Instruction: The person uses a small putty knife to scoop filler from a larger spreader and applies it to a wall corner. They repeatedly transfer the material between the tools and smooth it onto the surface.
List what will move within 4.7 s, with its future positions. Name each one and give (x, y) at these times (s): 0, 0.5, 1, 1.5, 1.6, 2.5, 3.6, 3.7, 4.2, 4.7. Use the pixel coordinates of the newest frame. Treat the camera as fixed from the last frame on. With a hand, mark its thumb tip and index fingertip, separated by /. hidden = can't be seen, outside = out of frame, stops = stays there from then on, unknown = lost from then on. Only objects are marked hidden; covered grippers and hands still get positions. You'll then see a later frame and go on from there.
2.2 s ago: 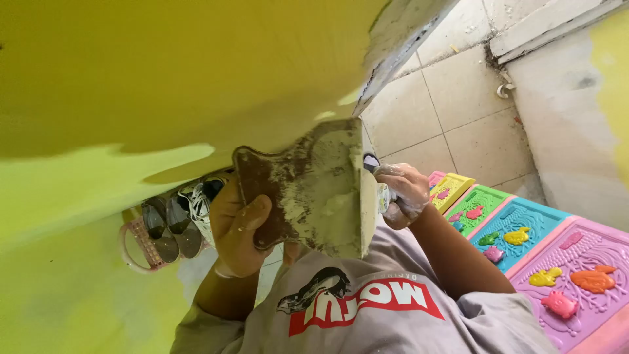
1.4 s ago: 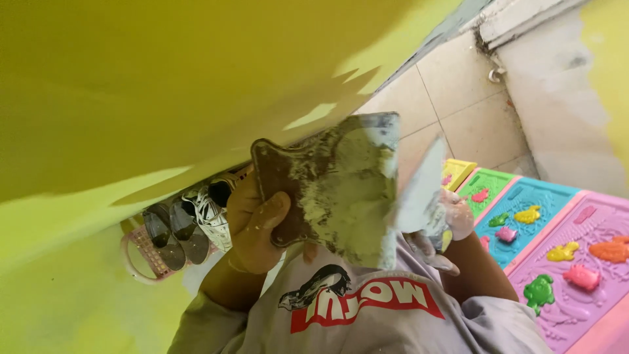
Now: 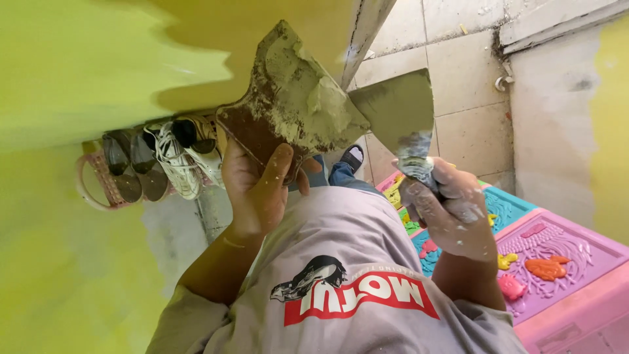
wide brown filler spreader: (288, 108) (279, 97) (257, 88) (251, 92) (252, 94) (246, 91) (255, 85) (261, 79) (261, 74) (210, 80)
small metal putty knife: (406, 133) (382, 119) (356, 158) (338, 170) (333, 172) (333, 152) (369, 99) (384, 84) (391, 47) (328, 25)
left hand: (283, 147)/(275, 126) (276, 137)/(277, 129) (254, 129)/(253, 118) (251, 132)/(252, 119) (253, 129)/(252, 118) (244, 125)/(245, 107) (231, 111)/(232, 94) (235, 107)/(235, 88) (234, 104)/(231, 82) (171, 115)/(173, 75)
right hand: (414, 185)/(402, 167) (380, 178)/(378, 164) (366, 206)/(374, 179) (349, 212)/(360, 181) (345, 215)/(353, 185) (354, 190)/(341, 191) (367, 144)/(348, 131) (380, 127)/(356, 119) (380, 91)/(367, 64) (326, 60)/(348, 32)

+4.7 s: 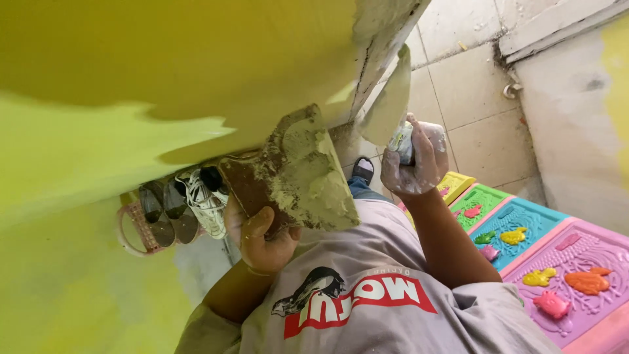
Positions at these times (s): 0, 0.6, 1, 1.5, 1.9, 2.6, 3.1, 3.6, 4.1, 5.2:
wide brown filler spreader: (292, 175) (285, 184) (285, 188) (287, 193) (288, 193) (290, 192) (288, 189) (292, 189) stops
small metal putty knife: (393, 113) (356, 99) (354, 102) (357, 95) (356, 97) (363, 91) (358, 89) (355, 86) stops
left hand: (266, 213)/(260, 176) (278, 222)/(262, 220) (264, 222)/(257, 190) (263, 218)/(268, 200) (259, 226)/(261, 197) (263, 226)/(267, 200) (260, 220)/(262, 192) (265, 220)/(268, 196) (263, 222)/(269, 196) (265, 222)/(275, 197)
right hand: (394, 142)/(414, 118) (366, 127)/(389, 102) (364, 129)/(384, 105) (361, 114)/(382, 89) (357, 118)/(383, 87) (375, 103)/(391, 88) (376, 105)/(388, 88) (367, 104)/(385, 86) (360, 110)/(380, 91) (364, 110)/(385, 92)

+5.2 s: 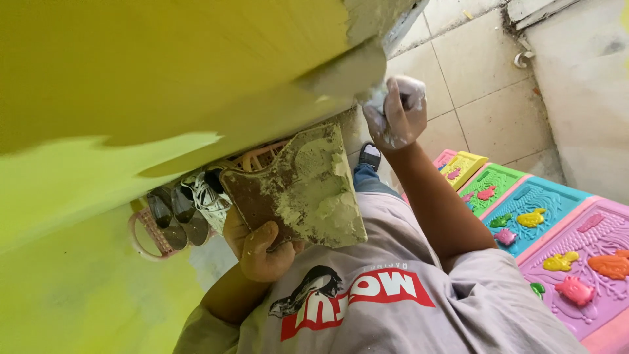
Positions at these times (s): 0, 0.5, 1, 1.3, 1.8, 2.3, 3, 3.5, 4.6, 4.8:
wide brown filler spreader: (298, 189) (300, 191) (301, 194) (301, 193) (304, 196) (305, 192) (295, 183) (295, 187) (295, 176) (294, 179)
small metal putty knife: (356, 78) (352, 80) (355, 85) (353, 77) (356, 81) (358, 92) (348, 68) (344, 84) (341, 84) (339, 83)
left hand: (269, 224)/(279, 197) (274, 223)/(282, 197) (273, 230)/(279, 203) (276, 222)/(282, 203) (278, 233)/(279, 201) (281, 230)/(277, 194) (270, 221)/(271, 188) (265, 221)/(271, 191) (276, 215)/(271, 210) (275, 216)/(277, 206)
right hand: (370, 99)/(391, 79) (363, 101)/(385, 80) (365, 104)/(385, 85) (368, 99)/(387, 80) (371, 101)/(388, 82) (376, 101)/(386, 85) (362, 92)/(382, 68) (358, 103)/(375, 83) (352, 98)/(375, 76) (350, 93)/(366, 73)

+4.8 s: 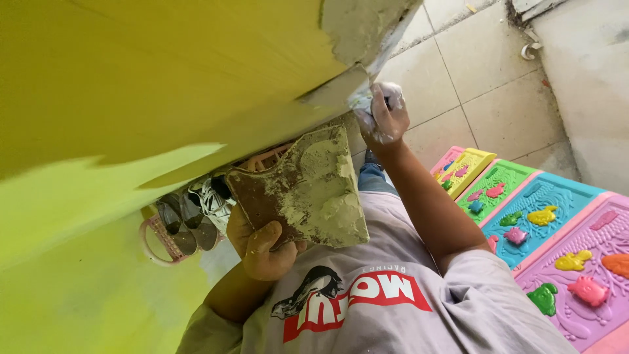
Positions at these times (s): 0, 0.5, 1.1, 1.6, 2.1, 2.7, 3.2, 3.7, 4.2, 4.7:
wide brown filler spreader: (302, 189) (300, 184) (296, 185) (287, 185) (316, 177) (327, 175) (335, 179) (321, 166) (323, 163) (321, 156)
small metal putty knife: (346, 91) (348, 93) (342, 87) (412, 135) (401, 166) (436, 164) (411, 160) (424, 131) (449, 176) (425, 187)
left hand: (284, 225)/(286, 216) (287, 216)/(290, 201) (267, 218)/(275, 190) (260, 216)/(266, 191) (286, 205)/(294, 187) (293, 203)/(298, 169) (307, 210)/(308, 172) (297, 203)/(285, 171) (312, 197)/(307, 172) (313, 184)/(310, 172)
right hand: (357, 101)/(373, 82) (358, 103)/(376, 87) (356, 98)/(370, 79) (376, 141)/(385, 121) (374, 175)/(370, 170) (427, 179)/(412, 167) (453, 175)/(436, 201) (475, 167)/(449, 177) (489, 217)/(473, 195) (466, 223)/(461, 202)

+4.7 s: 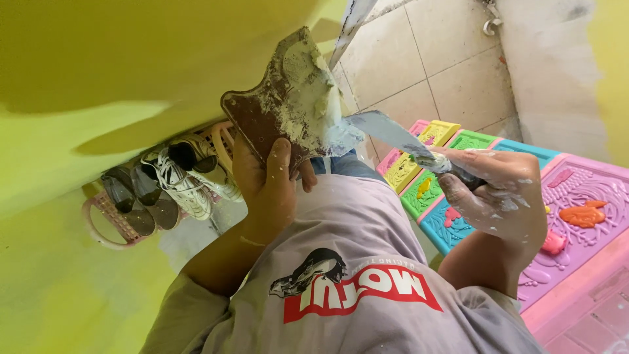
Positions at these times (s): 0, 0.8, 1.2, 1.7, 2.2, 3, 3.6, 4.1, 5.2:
wide brown filler spreader: (290, 103) (288, 102) (303, 112) (295, 102) (293, 100) (272, 122) (280, 118) (280, 116) (280, 125)
small metal putty knife: (401, 141) (383, 138) (422, 108) (401, 76) (412, 57) (355, 27) (333, 30) (334, 23) (334, 18)
left hand: (282, 136)/(278, 123) (286, 132)/(283, 119) (284, 137)/(284, 121) (275, 133)/(275, 111) (272, 144)/(262, 106) (244, 157)/(238, 123) (247, 155)/(246, 125) (249, 149)/(255, 123) (251, 160)/(247, 127)
right hand: (442, 175)/(437, 153) (434, 165)/(415, 164) (451, 146)/(418, 140) (426, 114)/(385, 110) (418, 103)/(403, 77) (358, 63)/(380, 37) (348, 63)/(369, 34) (349, 53)/(369, 24) (345, 37)/(365, 7)

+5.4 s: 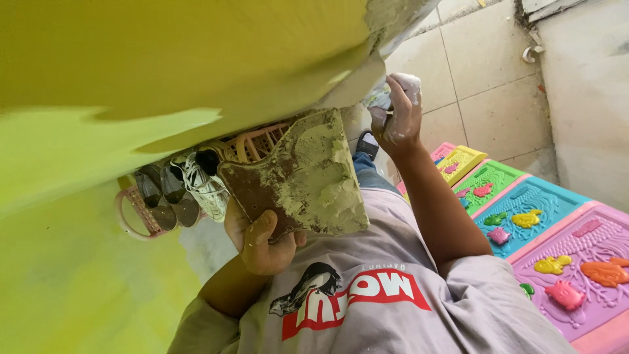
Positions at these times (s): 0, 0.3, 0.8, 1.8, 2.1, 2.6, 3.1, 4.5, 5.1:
wide brown filler spreader: (298, 177) (300, 176) (300, 176) (301, 178) (305, 183) (304, 182) (302, 181) (310, 179) (312, 176)
small metal putty knife: (362, 85) (356, 68) (359, 71) (368, 82) (364, 78) (367, 84) (369, 78) (360, 70) (367, 76)
left hand: (267, 215)/(271, 178) (268, 211)/(271, 179) (272, 210)/(269, 174) (271, 211)/(273, 182) (273, 217)/(276, 185) (274, 216)/(281, 185) (272, 215)/(276, 183) (282, 210)/(279, 181) (281, 208)/(283, 179)
right hand: (372, 103)/(390, 76) (372, 83)/(391, 58) (372, 89)/(391, 66) (381, 101)/(402, 78) (377, 99)/(395, 78) (379, 104)/(400, 80) (382, 92)/(403, 74) (377, 82)/(394, 59) (379, 96)/(395, 70)

